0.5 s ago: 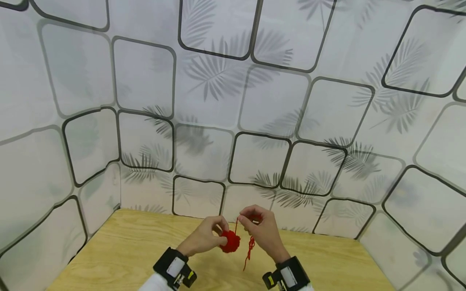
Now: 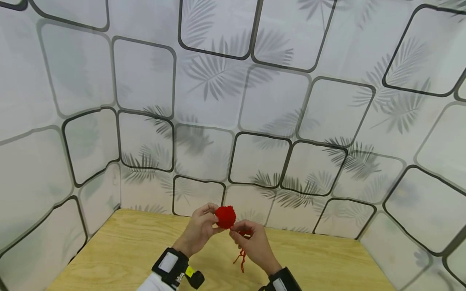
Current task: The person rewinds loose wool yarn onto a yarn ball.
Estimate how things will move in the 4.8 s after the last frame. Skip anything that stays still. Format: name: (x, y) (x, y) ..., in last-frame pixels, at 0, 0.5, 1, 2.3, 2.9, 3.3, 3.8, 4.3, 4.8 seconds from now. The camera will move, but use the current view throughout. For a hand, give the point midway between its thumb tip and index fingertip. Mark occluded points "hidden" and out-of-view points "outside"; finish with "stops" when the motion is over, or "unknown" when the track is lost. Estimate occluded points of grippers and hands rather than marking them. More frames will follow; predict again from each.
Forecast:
red yarn ball: (226, 217) (222, 225) (229, 235) (229, 235) (225, 224) (232, 241) (229, 229) (227, 228) (231, 252)
left hand: (219, 214) (221, 223) (224, 229) (224, 229) (222, 221) (230, 236) (224, 225) (225, 227) (228, 245)
right hand: (231, 230) (232, 231) (236, 226) (233, 229) (230, 236) (237, 223) (233, 233) (229, 240) (239, 227)

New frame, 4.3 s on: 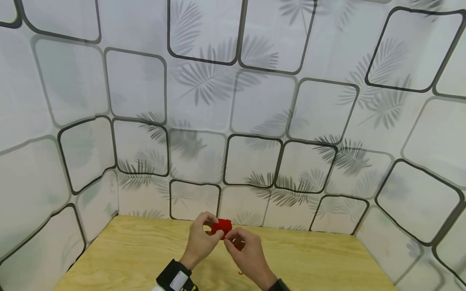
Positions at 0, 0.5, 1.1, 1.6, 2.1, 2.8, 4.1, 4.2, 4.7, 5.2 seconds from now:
red yarn ball: (222, 228) (226, 250) (216, 225) (219, 229) (225, 239) (223, 234) (228, 232) (230, 234) (232, 247) (229, 257)
left hand: (220, 227) (223, 244) (210, 220) (216, 226) (222, 234) (217, 229) (224, 236) (225, 240) (229, 245) (230, 257)
right hand: (224, 239) (234, 226) (225, 240) (225, 238) (230, 224) (228, 230) (229, 232) (229, 233) (229, 248) (226, 260)

